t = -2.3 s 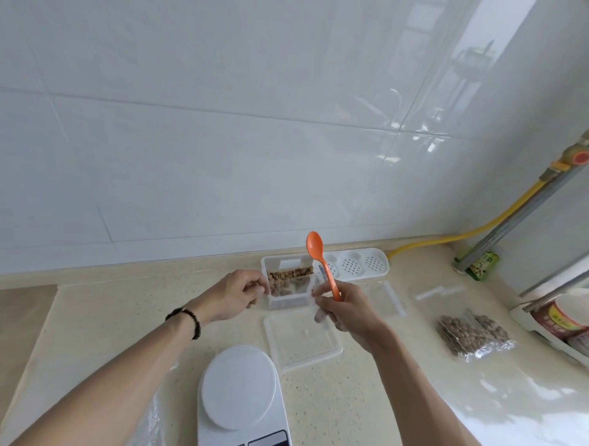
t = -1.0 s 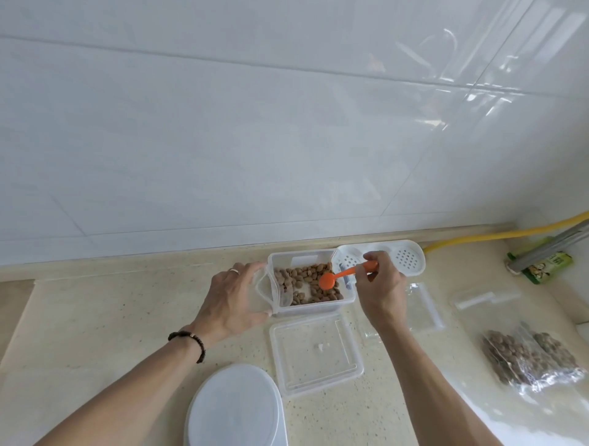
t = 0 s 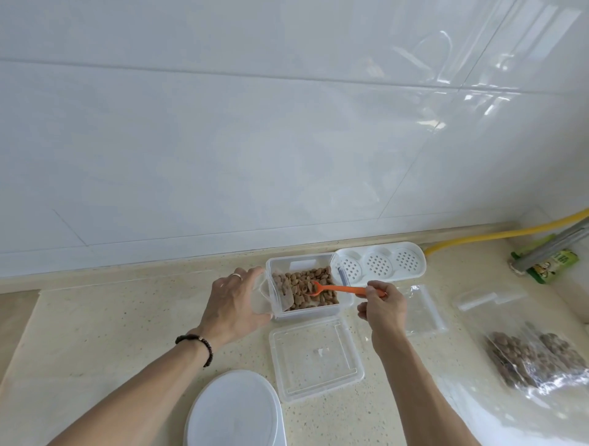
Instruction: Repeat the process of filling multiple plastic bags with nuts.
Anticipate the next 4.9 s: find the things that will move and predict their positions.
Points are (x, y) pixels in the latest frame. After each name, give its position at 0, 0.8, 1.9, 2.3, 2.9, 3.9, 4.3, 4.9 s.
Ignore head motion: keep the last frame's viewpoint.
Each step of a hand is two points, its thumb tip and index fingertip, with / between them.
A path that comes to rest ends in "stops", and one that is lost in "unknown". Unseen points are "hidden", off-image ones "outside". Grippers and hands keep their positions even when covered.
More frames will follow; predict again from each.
orange plastic spoon: (344, 289) (343, 261) (330, 271) (330, 262) (313, 287) (323, 267) (340, 287) (324, 292)
clear zip plastic bag: (270, 292) (275, 288) (283, 287) (279, 282) (247, 285) (278, 281) (263, 281) (258, 284)
left hand: (273, 313)/(263, 268) (284, 303)/(268, 260) (289, 298)/(274, 256) (288, 295)/(270, 253) (258, 301)/(245, 258) (289, 293)/(273, 252) (274, 296)/(255, 254) (266, 298)/(253, 256)
right hand: (372, 288)/(368, 284) (370, 257)/(363, 255) (361, 264)/(354, 263) (358, 257)/(349, 258) (334, 284)/(327, 282) (348, 260)/(339, 264) (363, 276)/(354, 277) (351, 292)/(343, 288)

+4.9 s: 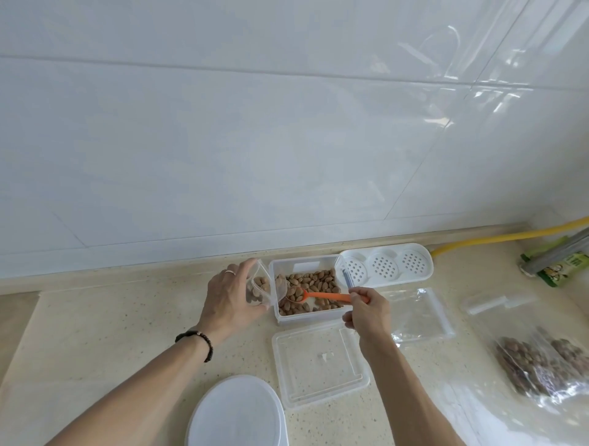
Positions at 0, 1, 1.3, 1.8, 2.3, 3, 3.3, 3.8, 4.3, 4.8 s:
orange plastic spoon: (329, 296) (374, 287) (414, 389) outside stops
clear zip plastic bag: (261, 287) (302, 288) (322, 322) (343, 386) (332, 381) (296, 393) (271, 406) (242, 417) (243, 409) (243, 409)
left hand: (269, 301)/(256, 258) (310, 312)/(290, 260) (336, 359)/(317, 298) (354, 432)/(345, 358) outside/(324, 345) (273, 394)/(279, 384) (242, 383)/(245, 393) (224, 393)/(226, 372) outside/(182, 408) outside/(177, 414)
right hand: (356, 296)/(348, 291) (415, 290)/(405, 284) (454, 424)/(448, 412) outside (377, 404)/(369, 430) (360, 376)/(347, 393) (344, 389)/(345, 393) (327, 424)/(342, 409) outside/(286, 392) outside/(277, 392)

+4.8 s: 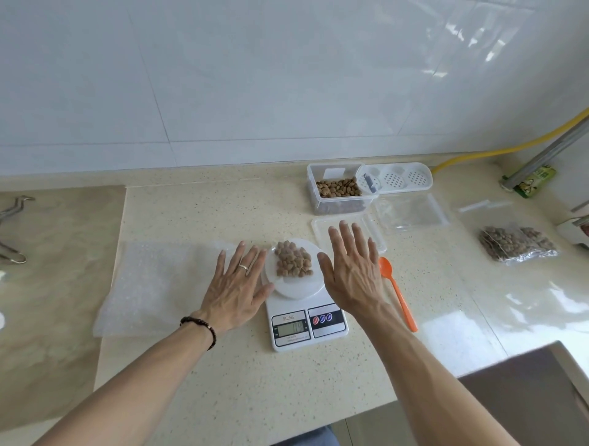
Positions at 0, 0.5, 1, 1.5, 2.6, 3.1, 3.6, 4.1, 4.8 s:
clear zip plastic bag: (295, 257) (295, 257) (302, 261) (340, 207) (387, 202) (486, 183) (542, 203) (524, 227) (529, 233)
left hand: (272, 281)/(260, 248) (312, 255)/(303, 225) (342, 235)/(337, 217) (350, 170)/(346, 186) (425, 145)/(422, 155) (505, 147)/(506, 153) (531, 172)/(529, 177) (513, 198)/(510, 200) (428, 218)/(418, 191)
right hand: (323, 253)/(333, 225) (365, 260)/(379, 247) (362, 263)/(360, 260) (372, 203)/(369, 209) (433, 155)/(432, 168) (528, 154)/(518, 166) (562, 223)/(569, 229) (550, 239)/(557, 243) (459, 207)/(461, 203)

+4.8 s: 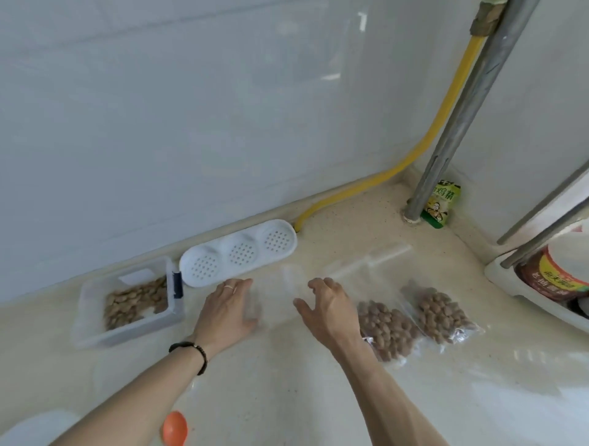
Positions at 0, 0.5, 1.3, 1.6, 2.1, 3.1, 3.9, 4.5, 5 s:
orange plastic spoon: (175, 436) (175, 436) (175, 436) (175, 436) (175, 436) (175, 436) (175, 436) outside (105, 439)
clear zip plastic bag: (273, 296) (268, 297) (112, 397) (53, 440) outside outside stops
left hand: (261, 317)/(250, 275) (248, 322)/(234, 275) (35, 388)/(49, 390) (2, 418)/(12, 419) (10, 444)/(19, 413) outside outside outside/(62, 438) (36, 435)/(60, 390)
right hand: (295, 295)/(311, 280) (300, 293)/(297, 292) (120, 421)/(121, 408) outside outside outside outside outside outside

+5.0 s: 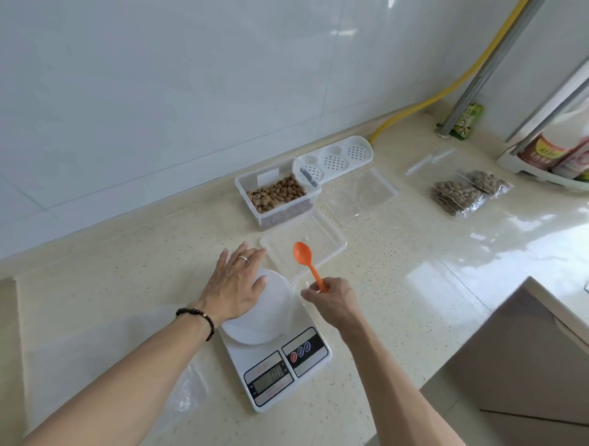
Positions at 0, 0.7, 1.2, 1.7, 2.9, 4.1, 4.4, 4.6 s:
orange plastic spoon: (313, 270) (309, 246) (325, 194) (310, 172) (289, 184) (290, 147) (314, 163) (299, 175)
clear zip plastic bag: (265, 300) (273, 286) (304, 238) (299, 222) (249, 201) (265, 186) (256, 188) (252, 194)
left hand: (264, 273)/(263, 247) (267, 264)/(268, 267) (278, 220)/(285, 227) (313, 258)/(282, 178) (263, 217)/(236, 191) (279, 193)/(249, 164) (270, 200)/(238, 169) (265, 207)/(235, 179)
right hand: (304, 290)/(309, 292) (308, 272)/(307, 271) (332, 229)/(327, 227) (313, 210)/(305, 206) (303, 176)/(300, 177) (310, 138)/(305, 140) (330, 154)/(326, 153) (315, 168)/(309, 170)

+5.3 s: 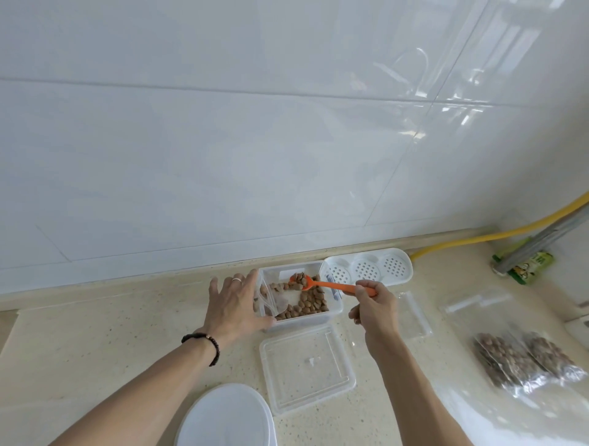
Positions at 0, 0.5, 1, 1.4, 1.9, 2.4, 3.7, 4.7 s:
orange plastic spoon: (331, 285) (318, 272) (333, 296) (310, 307) (329, 275) (312, 273) (321, 292) (309, 263)
clear zip plastic bag: (270, 297) (275, 293) (266, 291) (255, 292) (273, 288) (272, 289) (257, 286) (274, 277)
left hand: (276, 317)/(258, 271) (288, 312)/(267, 267) (283, 312)/(260, 266) (269, 312)/(248, 269) (285, 306)/(263, 261) (291, 306)/(270, 260) (273, 305)/(253, 260) (295, 298)/(276, 255)
right hand: (360, 288)/(356, 284) (345, 267)/(338, 269) (353, 292)/(347, 291) (332, 302)/(327, 300) (359, 277)/(355, 273) (338, 271)/(330, 273) (347, 293)/(342, 289) (335, 260)/(326, 261)

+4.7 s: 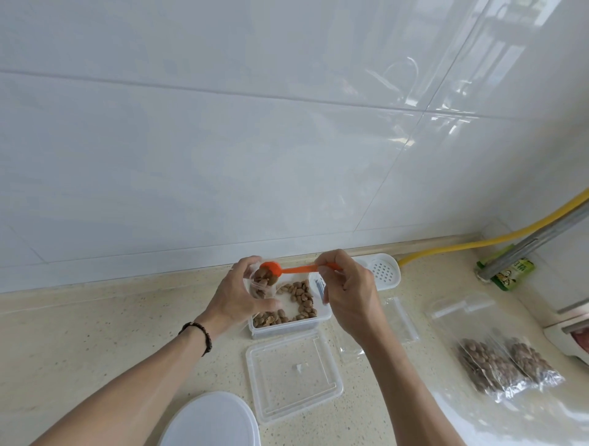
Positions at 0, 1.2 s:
orange plastic spoon: (299, 269) outside
clear zip plastic bag: (262, 282) outside
left hand: (283, 304)/(265, 260) outside/(373, 383)
right hand: (325, 266)/(317, 268) outside

